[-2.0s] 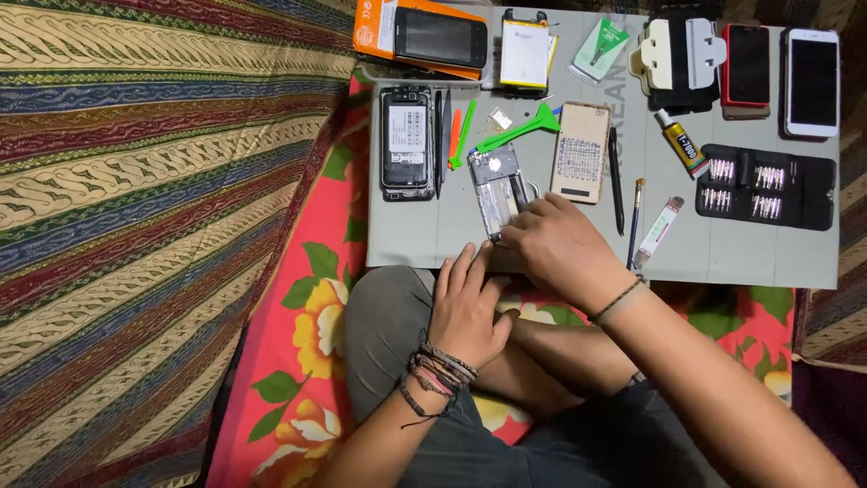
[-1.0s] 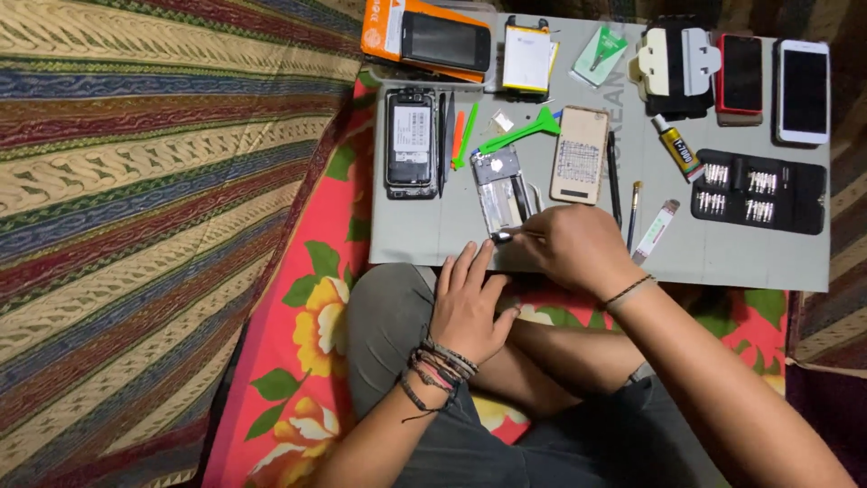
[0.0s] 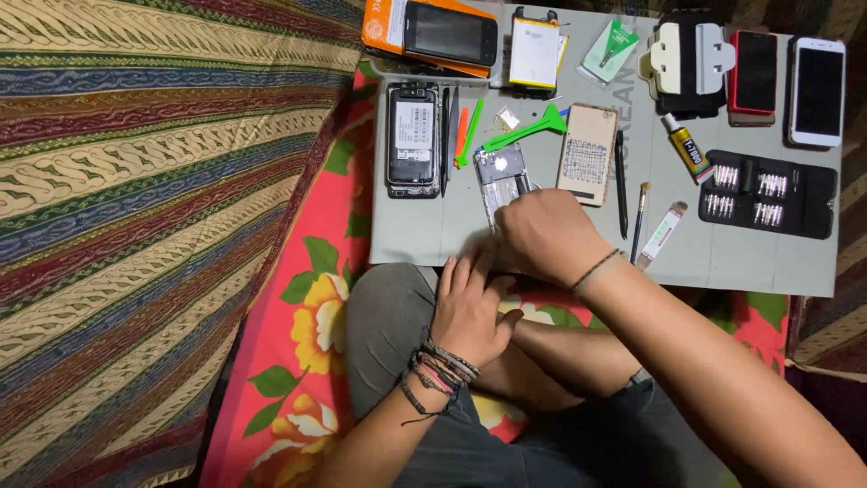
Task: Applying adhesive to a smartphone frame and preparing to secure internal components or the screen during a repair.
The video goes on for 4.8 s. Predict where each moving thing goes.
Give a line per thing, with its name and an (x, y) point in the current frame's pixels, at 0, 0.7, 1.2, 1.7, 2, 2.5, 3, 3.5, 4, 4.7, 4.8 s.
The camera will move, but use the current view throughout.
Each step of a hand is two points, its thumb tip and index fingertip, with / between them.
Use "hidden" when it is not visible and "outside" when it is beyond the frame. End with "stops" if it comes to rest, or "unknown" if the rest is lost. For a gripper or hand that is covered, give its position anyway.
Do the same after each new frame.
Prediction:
smartphone frame: (503, 190) (503, 190) (503, 190) (503, 190) (509, 197) (493, 191) (495, 196) (498, 188) (544, 213) (559, 283) (562, 286)
copper screwdriver: (556, 233) (602, 226) (600, 231) (598, 234) (609, 232) (586, 205) (581, 207) (585, 217) stops
left hand: (520, 314)/(509, 282) (576, 401)/(590, 387) unknown
right hand: (511, 233)/(521, 232) (593, 224)/(588, 227) (585, 220)/(581, 224) (585, 223)/(580, 227) (589, 226)/(584, 218) (554, 230)/(546, 208) (546, 231)/(550, 210) (573, 224)/(569, 212) (566, 249)/(556, 227) (572, 343)/(571, 303) (563, 351)/(574, 312)

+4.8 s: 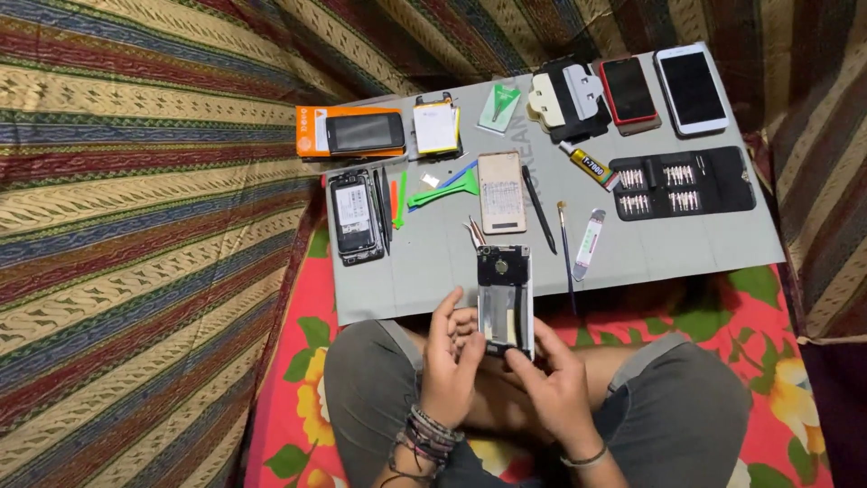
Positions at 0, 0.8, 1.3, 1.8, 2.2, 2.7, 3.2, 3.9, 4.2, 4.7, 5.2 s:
smartphone frame: (504, 301) (430, 237) (442, 243) (440, 245) stops
yellow glue tube: (591, 165) (591, 165) (591, 152) (504, 325) (514, 303) (496, 307) (519, 312) (528, 299) (516, 294) stops
white glue cap: (566, 146) (566, 146) (573, 137) (525, 284) (542, 275) (535, 312) (515, 309) (488, 305) (476, 300) stops
left hand: (480, 338)/(464, 294) (434, 235)/(416, 217) (444, 239)/(420, 213) (433, 240)/(418, 225) (450, 279)/(447, 268) (490, 304)/(479, 301) (498, 308)/(497, 308) (496, 308)/(487, 308) (481, 299)/(471, 308) (485, 301)/(476, 297) (488, 302)/(479, 299)
right hand: (511, 359)/(516, 321) (591, 264)/(585, 253) (595, 165)/(595, 142) (548, 320)/(546, 296) (522, 314)/(526, 283) (525, 314)/(523, 303) (499, 328)/(498, 324) (521, 297)/(514, 292) (509, 294)/(504, 287) stops

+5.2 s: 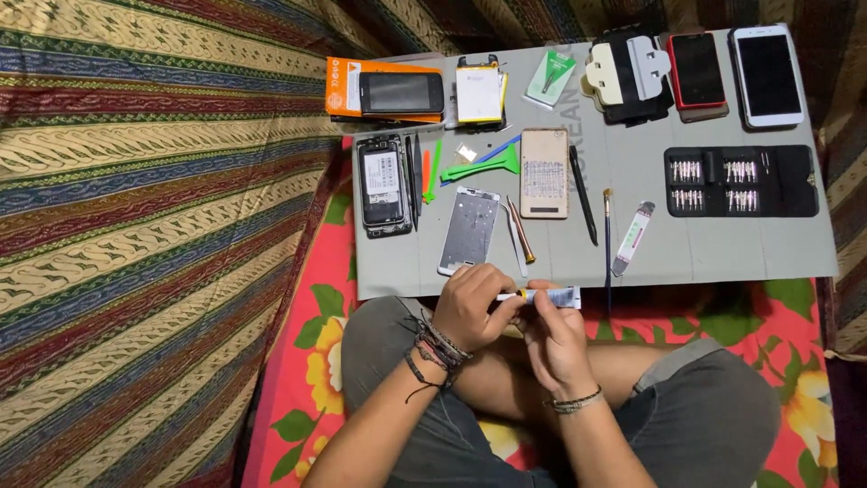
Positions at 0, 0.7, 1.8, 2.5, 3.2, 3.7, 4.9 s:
white glue cap: (507, 297) (503, 291) (479, 275) (424, 242) (418, 249) hidden hidden
left hand: (524, 298)/(513, 293) (517, 293)/(507, 290) (487, 274)/(487, 271) (430, 242)/(426, 236) (428, 247)/(420, 240) (467, 257)/(455, 240) (469, 262)/(437, 222)
right hand: (543, 294)/(534, 287) (554, 290)/(544, 283) (559, 293)/(560, 278) (543, 299)/(547, 287) (543, 302)/(546, 291) (546, 302)/(546, 291) (556, 302)/(556, 293)

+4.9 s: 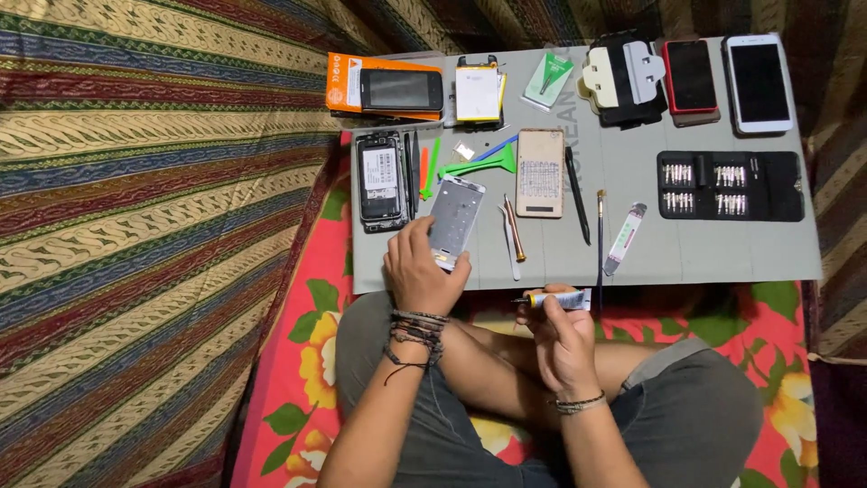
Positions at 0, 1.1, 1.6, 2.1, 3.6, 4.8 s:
smartphone frame: (454, 222) (546, 331) (540, 327) (537, 327) (515, 396) (509, 395)
yellow glue tube: (558, 301) (638, 309) (630, 321) (626, 321) (576, 382) (569, 393)
left hand: (464, 258)/(433, 217) (528, 348)/(531, 329) (510, 330)/(509, 335) (514, 329)/(513, 330) (470, 345)/(501, 332) (466, 353)/(494, 334)
right hand: (550, 299)/(550, 290) (641, 307)/(633, 294) (632, 319)/(626, 308) (631, 319)/(622, 307) (543, 395)/(549, 362) (529, 396)/(540, 375)

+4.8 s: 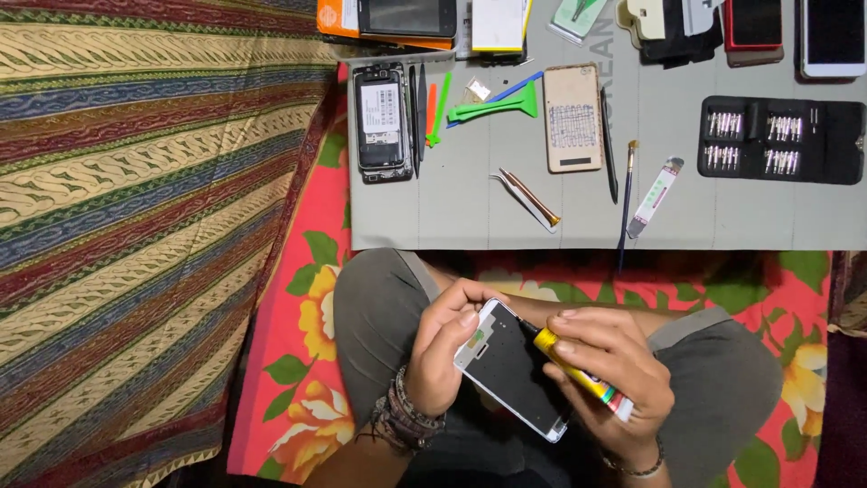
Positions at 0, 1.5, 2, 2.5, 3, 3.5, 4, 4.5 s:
smartphone frame: (515, 370) (499, 385) (488, 384) (490, 378) (490, 378) (492, 378) (488, 374) (492, 371)
yellow glue tube: (583, 371) (557, 381) (564, 400) (596, 350) (587, 334) (594, 332) (584, 330) (582, 350)
left hand: (470, 320)/(503, 300) (461, 306)/(494, 309) (451, 305)/(485, 308) (451, 310)/(486, 305) (453, 316)/(488, 309) (451, 313)/(485, 307) (444, 309)/(480, 304) (447, 304)/(483, 299)
right hand: (537, 370)/(552, 350) (548, 408)/(535, 388) (552, 424)/(538, 396) (589, 363)/(583, 332) (573, 339)/(566, 326) (591, 330)/(568, 330) (580, 325)/(562, 327) (582, 365)/(573, 339)

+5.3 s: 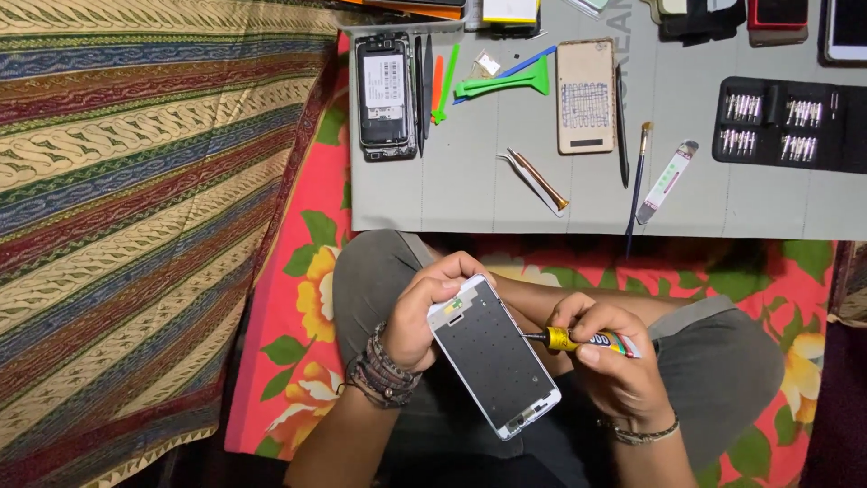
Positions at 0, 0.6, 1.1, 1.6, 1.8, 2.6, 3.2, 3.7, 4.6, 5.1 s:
smartphone frame: (493, 358) (496, 356) (497, 355) (496, 355) (494, 355) (497, 351) (500, 351) (510, 337) (536, 315) (536, 318)
yellow glue tube: (591, 342) (593, 338) (596, 332) (586, 326) (594, 319) (606, 319) (598, 326) (612, 327) (545, 333) (544, 330)
left hand: (449, 289)/(486, 285) (450, 287)/(486, 283) (453, 288)/(488, 282) (452, 290)/(487, 285) (449, 288)/(484, 282) (455, 284)/(490, 279) (463, 283)/(491, 281) (467, 284)/(498, 272) (471, 306)/(494, 268) (475, 311)/(496, 271)
right hand: (582, 354)/(578, 341) (589, 349)/(600, 325) (600, 332)/(600, 318) (585, 318)/(592, 313) (594, 312)/(600, 307) (604, 312)/(612, 307) (597, 325)/(607, 314) (604, 343)/(626, 320) (522, 336)/(548, 305) (522, 332)/(543, 305)

